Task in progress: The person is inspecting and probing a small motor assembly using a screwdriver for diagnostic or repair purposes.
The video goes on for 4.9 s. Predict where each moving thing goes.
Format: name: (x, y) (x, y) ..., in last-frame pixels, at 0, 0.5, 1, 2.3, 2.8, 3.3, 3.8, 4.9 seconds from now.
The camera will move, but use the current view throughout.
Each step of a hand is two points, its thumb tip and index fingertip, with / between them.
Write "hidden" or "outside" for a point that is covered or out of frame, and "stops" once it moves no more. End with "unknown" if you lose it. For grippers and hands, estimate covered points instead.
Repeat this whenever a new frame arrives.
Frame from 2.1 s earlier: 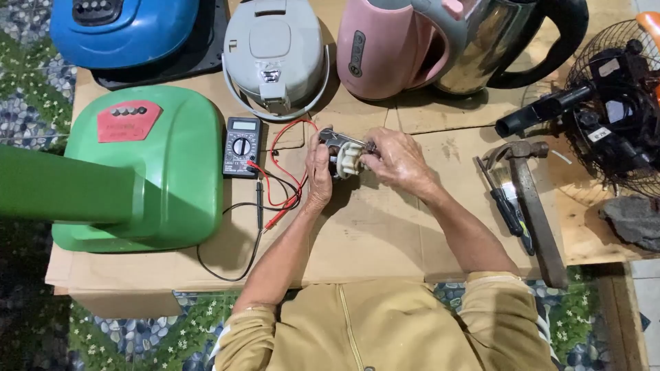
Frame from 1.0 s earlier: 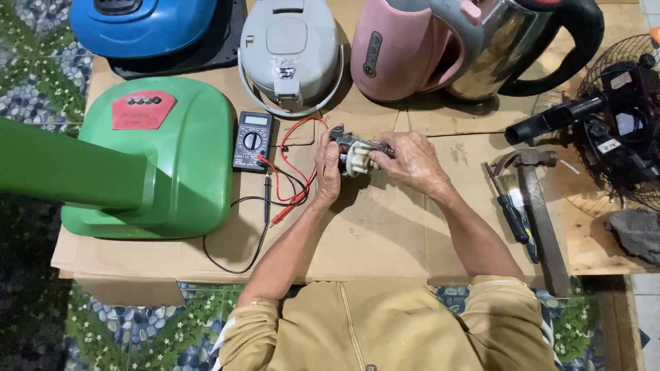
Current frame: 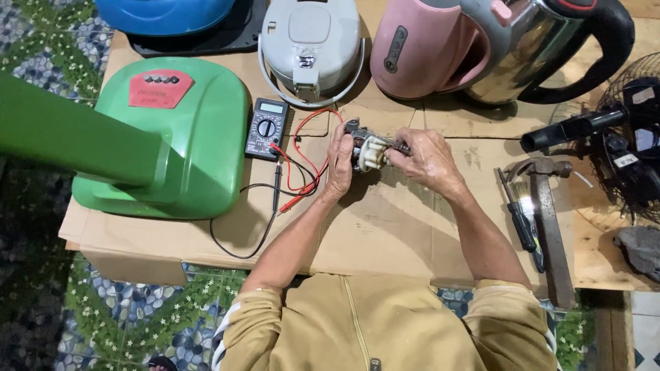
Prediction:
small motor assembly with white plastic gearbox: (367, 150) (354, 146) (336, 170) (322, 163) (354, 98) (359, 77) (324, 62) (348, 64)
clear-handled tester screwdriver: (392, 143) (414, 123) (408, 145) (394, 164) (469, 147) (500, 137) (457, 127) (438, 114)
left hand: (346, 135)/(353, 119) (332, 129)/(345, 117) (311, 156)/(340, 151) (293, 162)/(312, 142) (315, 84)/(348, 69) (313, 66)/(349, 41) (274, 51)/(291, 19) (307, 46)/(326, 12)
right hand: (386, 154)/(395, 151) (413, 136)/(419, 133) (408, 152)/(411, 150) (398, 168)/(395, 158) (480, 158)/(500, 147) (510, 151)/(535, 143) (479, 133)/(493, 125) (456, 118)/(463, 114)

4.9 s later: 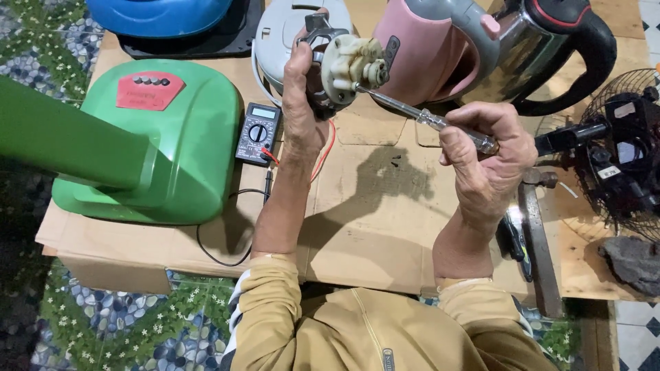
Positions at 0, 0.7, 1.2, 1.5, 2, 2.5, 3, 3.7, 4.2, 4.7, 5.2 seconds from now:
small motor assembly with white plastic gearbox: (341, 68) (342, 77) (316, 107) (324, 114) (329, 118) (337, 124) (337, 129) (346, 130) (345, 129) (350, 135) (351, 138)
clear-handled tester screwdriver: (429, 118) (429, 121) (392, 136) (396, 146) (395, 152) (397, 153) (391, 154) (393, 152) (405, 158) stops
left hand: (302, 48)/(321, 16) (315, 63)/(312, 21) (286, 90)/(284, 61) (285, 99)/(291, 74) (295, 104)/(305, 70) (307, 106)/(316, 80) (313, 107)/(322, 88) (330, 109)/(327, 89) (322, 116)/(320, 87) (326, 115)/(334, 92) (330, 118)/(339, 99)
right hand: (447, 122)/(454, 118) (447, 119)/(448, 117) (403, 143)/(400, 129) (410, 147)/(399, 140) (402, 155)/(393, 155) (406, 158)/(403, 157) (416, 164)/(405, 150) (405, 158)/(412, 152) (416, 162)/(413, 172) (411, 161)/(405, 174) (419, 170)/(416, 164)

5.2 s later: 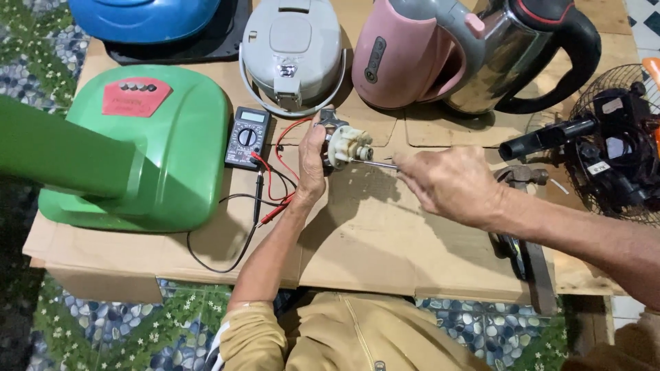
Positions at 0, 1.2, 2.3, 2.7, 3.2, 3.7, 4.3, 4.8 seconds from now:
clear-handled tester screwdriver: (392, 167) (399, 176) (391, 173) (393, 187) (391, 176) (384, 172) (387, 180) (384, 182)
left hand: (319, 125)/(328, 106) (325, 148)/(320, 113) (324, 142)/(322, 119) (321, 151)/(314, 116) (323, 147)/(322, 126) (327, 136)/(344, 122) (315, 140)/(329, 123) (316, 136)/(333, 124)
right hand: (409, 176)/(406, 170) (407, 176)/(404, 192) (414, 172)/(401, 163) (399, 185)/(395, 201) (407, 179)/(404, 175) (396, 172)/(392, 163) (395, 185)/(378, 180) (394, 185)/(379, 178)

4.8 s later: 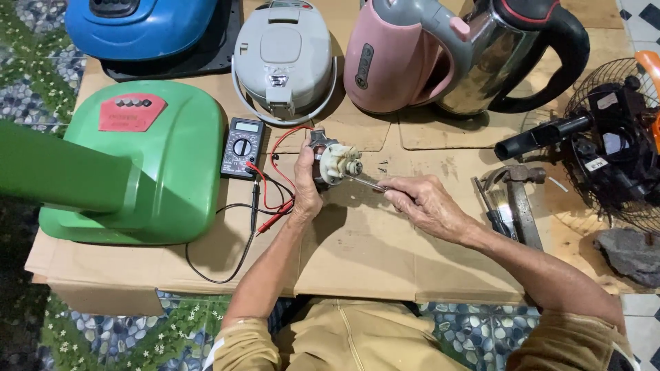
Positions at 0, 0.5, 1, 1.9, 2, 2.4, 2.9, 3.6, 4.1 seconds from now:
clear-handled tester screwdriver: (378, 188) (385, 186) (372, 180) (382, 182) (382, 185) (382, 190) (381, 179) (377, 172) (381, 189)
left hand: (309, 145)/(326, 132) (312, 150)/(316, 129) (317, 146)/(322, 130) (302, 147)/(310, 127) (303, 148)/(306, 124) (308, 158)/(303, 120) (313, 150)/(311, 126) (315, 147)/(325, 130) (302, 150)/(306, 128)
right hand: (389, 190)/(373, 184) (391, 197)/(386, 193) (396, 188)/(391, 178) (385, 186)/(383, 181) (388, 191)/(379, 191) (388, 190)/(378, 198) (398, 181)/(387, 173) (390, 173)/(388, 167) (386, 189)/(378, 198)

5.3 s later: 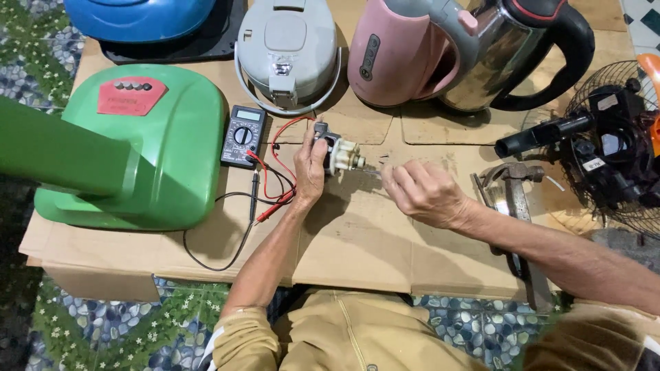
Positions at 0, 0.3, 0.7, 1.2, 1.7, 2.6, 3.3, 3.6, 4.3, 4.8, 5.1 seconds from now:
left hand: (322, 141)/(320, 118) (306, 136)/(319, 120) (298, 136)/(317, 118) (299, 137)/(315, 118) (304, 137)/(312, 116) (312, 144)/(313, 125) (305, 137)/(315, 118) (305, 140)/(312, 117) (318, 144)/(315, 119) (313, 138)/(328, 123) (302, 142)/(314, 121)
right hand: (394, 176)/(391, 170) (386, 167)/(383, 161) (377, 175)/(371, 176) (381, 180)/(371, 191) (383, 179)/(376, 193) (396, 174)/(398, 179) (376, 176)/(377, 171) (384, 180)/(374, 184) (390, 185)/(399, 187) (389, 172)/(391, 169) (382, 185)/(376, 196)

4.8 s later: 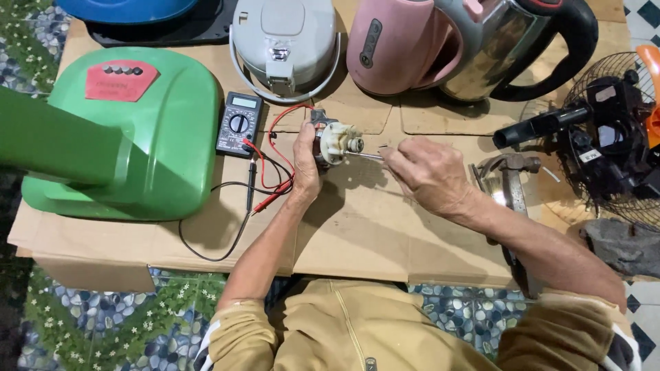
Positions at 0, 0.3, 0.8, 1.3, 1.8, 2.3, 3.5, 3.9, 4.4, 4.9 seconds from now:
clear-handled tester screwdriver: (379, 158) (378, 171) (378, 172) (372, 163) (371, 173) (380, 159) (381, 145) (369, 137) (379, 139) (374, 141)
left hand: (314, 125)/(328, 110) (302, 129)/(314, 108) (310, 137)/(310, 103) (314, 130)/(322, 111) (299, 129)/(306, 98) (305, 124)/(305, 103) (309, 126)/(304, 105) (316, 140)/(294, 108) (324, 142)/(304, 111) (335, 152)/(306, 110)
right hand: (390, 160)/(392, 158) (383, 174)/(376, 185) (385, 182)/(379, 182) (391, 160)/(392, 163) (376, 172)/(372, 189) (392, 156)/(392, 155) (368, 149)/(374, 142) (350, 142)/(356, 152) (355, 148)/(363, 153) (356, 147)/(360, 155)

